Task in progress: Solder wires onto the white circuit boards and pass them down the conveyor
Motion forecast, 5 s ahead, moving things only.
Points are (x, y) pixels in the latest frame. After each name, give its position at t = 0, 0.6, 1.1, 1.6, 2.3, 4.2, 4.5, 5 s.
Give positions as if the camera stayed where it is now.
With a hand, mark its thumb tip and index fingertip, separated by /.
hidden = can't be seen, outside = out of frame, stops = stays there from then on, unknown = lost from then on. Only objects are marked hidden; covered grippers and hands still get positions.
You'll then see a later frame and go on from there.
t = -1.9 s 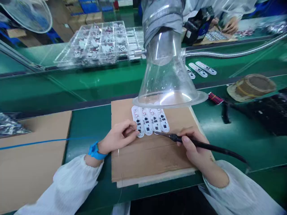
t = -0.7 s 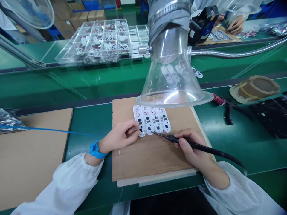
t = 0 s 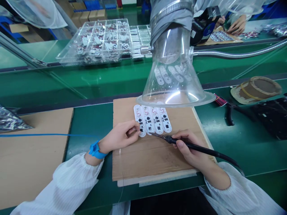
black soldering iron: (179, 142) (185, 141) (174, 143) (172, 142) (170, 143) (187, 133) (187, 135) (186, 132)
thin solder wire: (120, 149) (113, 143) (115, 145) (115, 146) (115, 146) hidden (74, 155) hidden
white oval circuit board: (159, 76) (159, 76) (159, 76) (159, 76) (159, 76) hidden (78, 118) hidden
white oval circuit board: (165, 75) (165, 75) (165, 75) (165, 75) (165, 75) hidden (92, 108) hidden
white oval circuit board: (175, 73) (175, 73) (175, 73) (175, 73) (175, 73) (175, 73) (175, 73) (100, 77)
left hand: (138, 132)/(138, 133) (133, 126)/(130, 126) (131, 130)/(128, 130) stops
right hand: (174, 141)/(173, 139) (183, 138)/(179, 137) (170, 141)/(169, 139) (168, 141)/(167, 139) (165, 143)/(164, 140) (187, 129)/(181, 130) (188, 131)/(181, 131) (186, 127)/(180, 129)

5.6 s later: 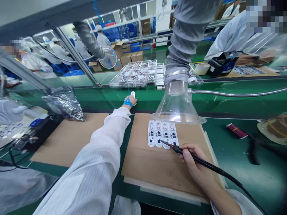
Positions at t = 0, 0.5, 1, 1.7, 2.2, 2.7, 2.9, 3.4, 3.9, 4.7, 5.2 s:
black soldering iron: (185, 154) (171, 157) (196, 151) (218, 143) (235, 137) (219, 143) (213, 145) (210, 150) (208, 148) (205, 148) (189, 148)
thin solder wire: hidden (103, 164) (108, 165) (116, 167) (119, 157) (104, 168) (105, 165) (108, 161) (111, 157) (99, 163) (126, 150)
brown cardboard sheet: (167, 153) (167, 153) (167, 153) (171, 147) (169, 136) (164, 144) (162, 148) stops
white oval circuit board: (152, 133) (152, 133) (152, 133) (153, 127) (124, 97) stops
white oval circuit board: (159, 134) (159, 134) (159, 134) (161, 128) (127, 95) stops
white oval circuit board: (166, 135) (166, 135) (166, 135) (169, 128) (130, 97) stops
white oval circuit board: (174, 136) (174, 136) (174, 136) (177, 131) (169, 116) (155, 92) stops
white oval circuit board: hidden (105, 127) (105, 127) (105, 127) (105, 127) (105, 127) (105, 127) (105, 127) (105, 127) (107, 124) (139, 134)
white oval circuit board: hidden (118, 117) (118, 117) (118, 117) (118, 117) (118, 117) (118, 117) (118, 117) (121, 114) (155, 135) (155, 135)
white oval circuit board: hidden hidden (117, 126) (117, 126) (117, 126) (118, 126) (124, 127) (142, 129) (163, 138) stops
white oval circuit board: (133, 97) (126, 118) (123, 125) (123, 125) (123, 125) (124, 125) (124, 126) (147, 131) (170, 138) stops
left hand: (138, 101)/(134, 100) (129, 122)/(124, 123) (122, 133)/(119, 134) (135, 130)/(134, 137) (136, 124)/(135, 131) (122, 131)/(115, 130) (122, 132)/(118, 130) (144, 131)/(139, 132) (128, 121)/(125, 118) (109, 126)/(104, 128) (141, 131)/(136, 133)
right hand: (181, 149)/(179, 149) (167, 153)/(165, 152) (194, 154)/(191, 147) unknown

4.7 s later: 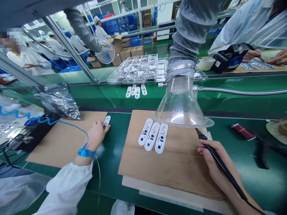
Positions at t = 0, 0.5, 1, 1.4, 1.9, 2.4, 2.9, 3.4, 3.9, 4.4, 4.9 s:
black soldering iron: (211, 150) (193, 151) (190, 146) (199, 148) (213, 142) (202, 144) (203, 145) (198, 144) (204, 146) (191, 145) (194, 145)
thin solder wire: (98, 162) (126, 151) (161, 135) (172, 138) (131, 146) stops
white oval circuit board: (105, 123) (139, 133) (148, 135) stops
left hand: (108, 125)/(103, 126) (141, 131)/(136, 133) (154, 133)/(153, 139) (160, 136)/(156, 142) (145, 126)/(143, 128) (146, 128)/(143, 131) (147, 128)/(144, 132) (146, 128)/(144, 131) (145, 127)/(143, 130) (144, 126)/(142, 130) (143, 125)/(141, 129)
right hand: (201, 147)/(197, 142) (183, 149)/(180, 145) (175, 142)/(177, 139) (186, 139)/(186, 147) (202, 136)/(205, 133) (196, 139)/(195, 141) (197, 139)/(196, 141) (191, 139)/(190, 141) (197, 140)/(196, 142) (185, 141)/(185, 142) (189, 139)/(188, 141)

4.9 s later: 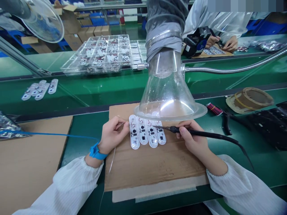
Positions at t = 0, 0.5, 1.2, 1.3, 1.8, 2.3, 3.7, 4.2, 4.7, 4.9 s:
black soldering iron: (184, 131) (177, 132) (178, 133) (179, 131) (168, 131) (170, 131) (160, 136) (163, 136) (156, 137) (157, 136)
thin solder wire: (115, 150) (115, 150) (106, 152) (105, 152) (107, 152) (107, 151) (103, 153) stops
left hand: (127, 122)/(125, 127) (128, 123)/(126, 129) (118, 117)/(115, 122) (120, 119)/(118, 123) (124, 121)/(121, 125) (121, 120)/(120, 124) (120, 120)/(117, 125) stops
right hand: (178, 127)/(176, 129) (171, 130)/(170, 129) (170, 130)/(171, 131) (171, 126)/(173, 130) (161, 127)/(162, 128) (164, 126)/(164, 127) (154, 132)/(154, 133) (155, 133)/(156, 133) (148, 135)/(149, 134) (148, 135)/(149, 134)

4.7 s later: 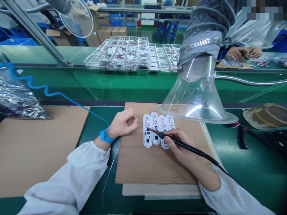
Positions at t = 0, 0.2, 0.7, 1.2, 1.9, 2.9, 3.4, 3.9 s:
black soldering iron: (172, 139) (172, 139) (174, 140) (221, 166) (216, 168) (212, 166) (210, 166) (214, 166)
thin solder wire: (118, 148) (118, 148) (118, 148) (130, 155) (148, 169) (147, 171) (147, 170) hidden
left hand: (136, 118)/(133, 123) (136, 119)/(133, 123) (135, 119)/(133, 122) (153, 128)/(153, 128) (168, 142)/(168, 146) (168, 143)/(169, 147) (167, 143)/(169, 148) (161, 143)/(162, 148)
right hand: (164, 136)/(164, 136) (164, 136)/(164, 136) (167, 137)/(166, 136) (214, 158)/(211, 157) (211, 161)/(206, 161) (206, 160)/(203, 160) (204, 161)/(201, 160) (209, 161)/(204, 159)

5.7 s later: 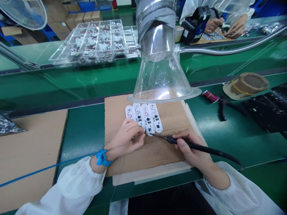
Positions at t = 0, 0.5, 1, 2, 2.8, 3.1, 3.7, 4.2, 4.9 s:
black soldering iron: (180, 142) (181, 142) (175, 134) (173, 135) (170, 136) (169, 136) (172, 134) (164, 137) (162, 138)
thin solder wire: (123, 159) (123, 158) (111, 153) (112, 154) (112, 153) (112, 153) (109, 151) (101, 154) (102, 155)
left hand: (142, 133)/(142, 137) (138, 132)/(139, 136) (132, 130)/(131, 131) (132, 131)/(131, 134) (132, 132)/(132, 134) (132, 132)/(132, 134) (123, 127)/(126, 129) (123, 132)/(123, 134) (124, 133)/(124, 135)
right hand: (175, 139)/(173, 139) (178, 139)/(176, 137) (171, 128)/(169, 132) (169, 130)/(167, 133) (166, 131)/(164, 133) (164, 132)/(163, 133) (169, 128)/(166, 131) (161, 132)/(159, 134) (159, 134)/(157, 135)

